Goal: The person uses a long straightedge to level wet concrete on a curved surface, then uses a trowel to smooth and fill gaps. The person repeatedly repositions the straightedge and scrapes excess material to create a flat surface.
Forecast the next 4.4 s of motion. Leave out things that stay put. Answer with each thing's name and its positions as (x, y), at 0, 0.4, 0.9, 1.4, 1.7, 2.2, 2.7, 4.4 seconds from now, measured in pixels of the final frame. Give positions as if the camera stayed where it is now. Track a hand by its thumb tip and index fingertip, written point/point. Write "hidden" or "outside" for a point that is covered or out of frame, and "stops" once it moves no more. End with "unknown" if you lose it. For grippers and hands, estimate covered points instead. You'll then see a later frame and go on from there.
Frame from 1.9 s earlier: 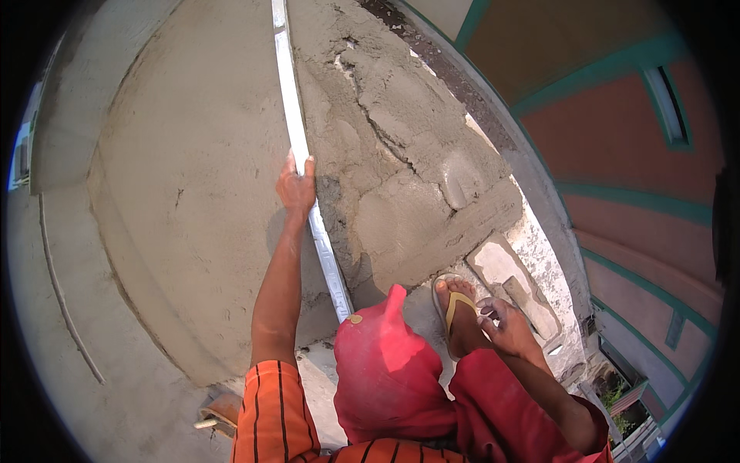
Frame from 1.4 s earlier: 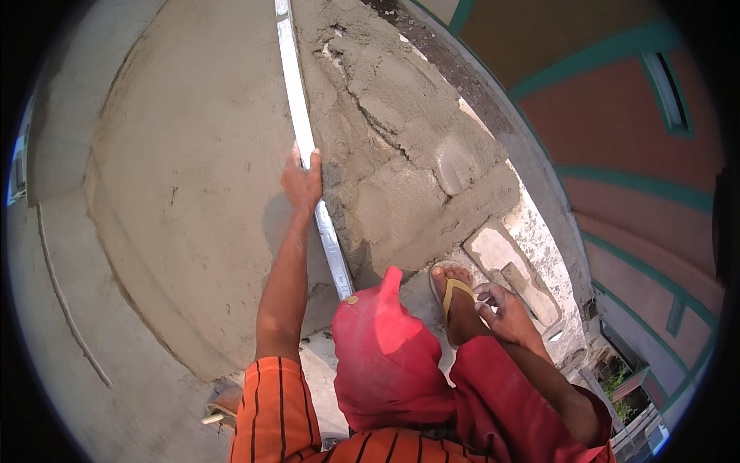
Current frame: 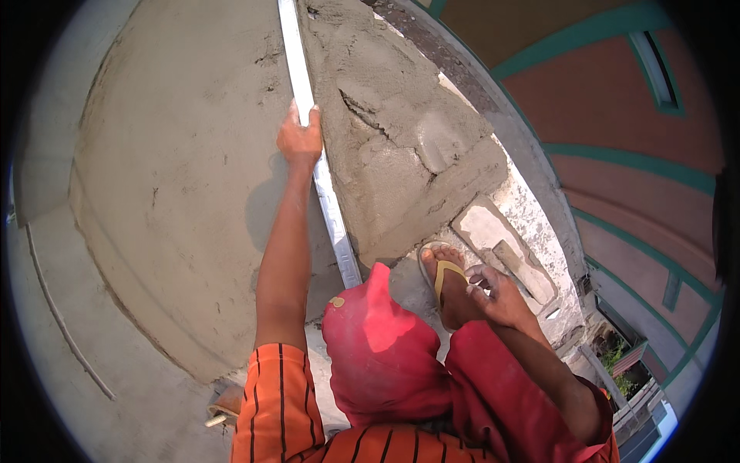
long aluminium straightedge: (311, 133) (312, 125) (318, 126) (320, 133) (330, 150) (339, 174) (306, 207) (249, 252)
left hand: (316, 112)/(294, 104) (322, 110)/(299, 102) (330, 117)/(307, 107) (330, 131)/(308, 118) (338, 164)/(317, 150) (352, 210)/(330, 197) (325, 247)/(303, 238) (194, 264)/(180, 260)
right hand: (471, 290)/(471, 275) (472, 294)/(471, 277) (471, 293)/(470, 278) (464, 295)/(464, 281) (462, 294)/(460, 280) (496, 266)/(501, 250) (519, 269)/(525, 251) (529, 185)/(528, 176)

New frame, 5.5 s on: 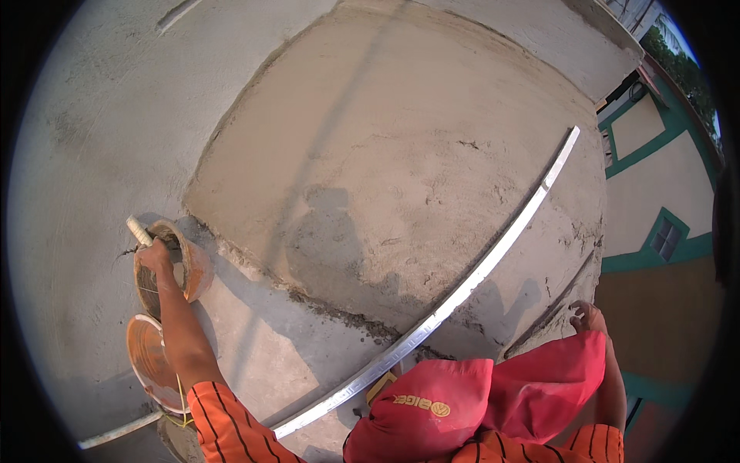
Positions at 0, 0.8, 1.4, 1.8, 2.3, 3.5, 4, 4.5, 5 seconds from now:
steel trowel with pale handle: (150, 243) (471, 259) (579, 322) (544, 349) (550, 291) (587, 312) (512, 347) (586, 48) (444, 278)
left hand: (156, 238)/(146, 248) (381, 261)/(424, 254) (430, 291)/(446, 265) (292, 307)/(280, 286) (288, 265)/(265, 263) (286, 258)/(263, 260) (291, 261)/(267, 261) (299, 270)/(275, 271) (298, 264)/(274, 264)
right hand: (573, 318)/(576, 305) (518, 310)/(505, 299) (568, 343)/(571, 339) (541, 366)/(538, 364) (559, 303)/(547, 304) (578, 330)/(581, 331) (522, 356)/(519, 360) (578, 83)/(576, 72) (468, 303)/(461, 287)

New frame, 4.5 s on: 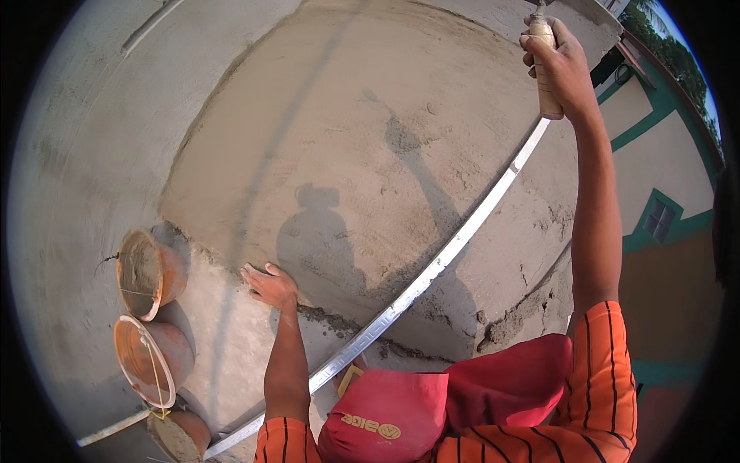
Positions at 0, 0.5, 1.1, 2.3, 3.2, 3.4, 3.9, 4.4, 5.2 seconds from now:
steel trowel with pale handle: (540, 12) (401, 267) (548, 296) (328, 241) (537, 311) (499, 336) (340, 3) (323, 171) (304, 270)
left hand: (268, 265)/(246, 266) (267, 259)/(245, 260) (240, 294)/(218, 293) (251, 329)/(231, 327) (241, 330)/(222, 327) (246, 326)/(226, 322) (257, 331)/(237, 328) (262, 331)/(242, 326) (261, 329)/(240, 323)
right hand: (527, 47)/(527, 36) (432, 293)/(425, 276) (559, 320)/(563, 318) (374, 240)/(359, 226) (546, 329)/(546, 335) (518, 348)/(517, 354) (355, 68)/(358, 50) (341, 215)/(346, 196) (325, 272)/(322, 277)

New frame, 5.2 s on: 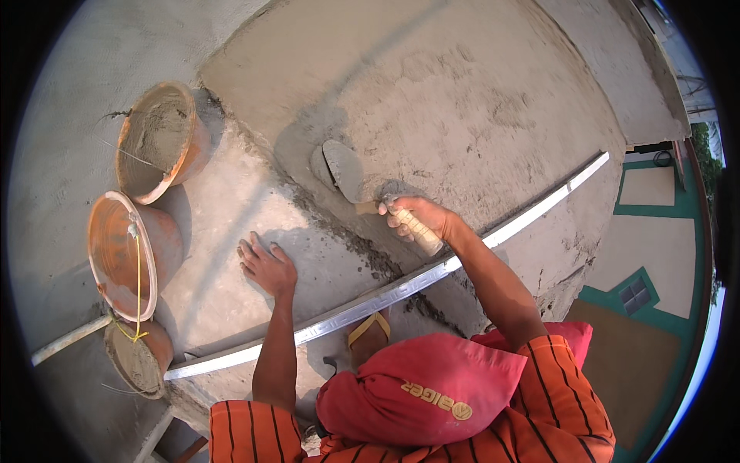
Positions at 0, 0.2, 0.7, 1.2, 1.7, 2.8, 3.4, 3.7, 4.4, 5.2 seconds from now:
steel trowel with pale handle: (364, 197) (381, 198) (357, 222) (329, 222) (366, 176) (513, 236) (493, 215) (492, 230) (518, 320) (488, 309)
left hand: (273, 247)/(251, 235) (271, 245)/(249, 234) (272, 247)/(250, 235) (271, 246)/(250, 234) (266, 247)/(246, 235) (258, 241)/(239, 230) (259, 241)/(239, 231) (257, 240)/(239, 229) (259, 256)/(258, 231) (314, 242)/(303, 206)
right hand: (390, 207)/(381, 211) (406, 217)/(387, 222) (373, 240)/(377, 229) (345, 237)/(346, 244) (364, 197)/(363, 202) (509, 272)/(513, 258) (498, 219)/(498, 233) (500, 231)/(502, 229) (500, 350)/(497, 349) (472, 393)/(485, 391)

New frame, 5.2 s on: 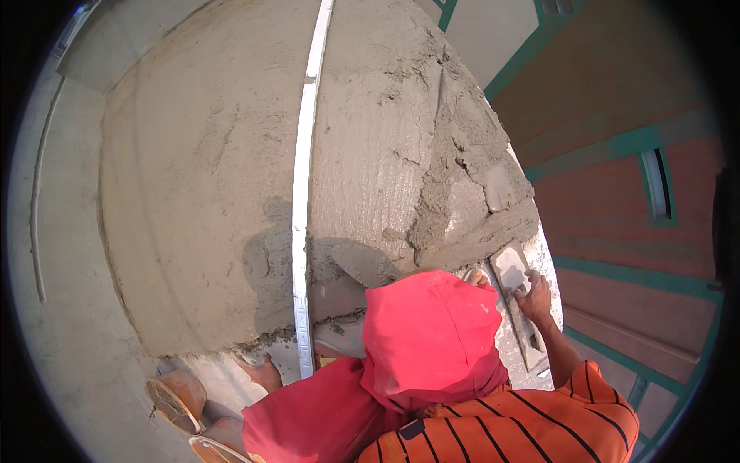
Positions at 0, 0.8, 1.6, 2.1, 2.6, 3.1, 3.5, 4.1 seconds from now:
long rectangular plastering float: (523, 307) (380, 118) (229, 334) (203, 315) (204, 317) (206, 315) (199, 289) (182, 259)
left hand: (263, 355)/(234, 349) (342, 273)/(321, 229) (215, 337)/(207, 344) (190, 315)/(184, 328) (194, 310)/(183, 317) (199, 311)/(187, 315) (193, 290)/(179, 291) (171, 255)/(160, 258)
right hand: (513, 293)/(526, 276) (413, 165)/(413, 131) (385, 212)/(380, 197) (446, 228)/(446, 217) (434, 235)/(432, 228) (427, 241)/(426, 234) (428, 234)/(430, 224) (432, 245)/(431, 235)

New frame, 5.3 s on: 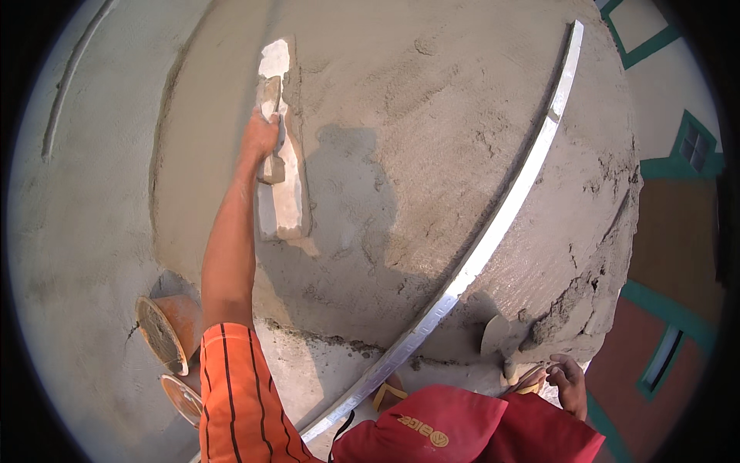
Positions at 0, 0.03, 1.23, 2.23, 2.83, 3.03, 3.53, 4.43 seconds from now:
long rectangular plastering float: (280, 139) (282, 129) (318, 84) (308, 97) (317, 75) (281, 142) (288, 133) (312, 86)
left hand: (276, 115)/(257, 107) (279, 103)/(261, 95) (317, 60)/(303, 52) (306, 88)/(294, 57) (324, 57)/(311, 44) (275, 135)/(263, 110) (282, 119)/(271, 98) (311, 76)/(304, 53)
right hand: (554, 370)/(552, 360) (555, 369)/(554, 359) (561, 403)/(561, 393) (558, 393)/(558, 381) (556, 402)/(556, 393) (557, 397)/(556, 387) (562, 397)/(560, 389) (567, 403)/(564, 397)

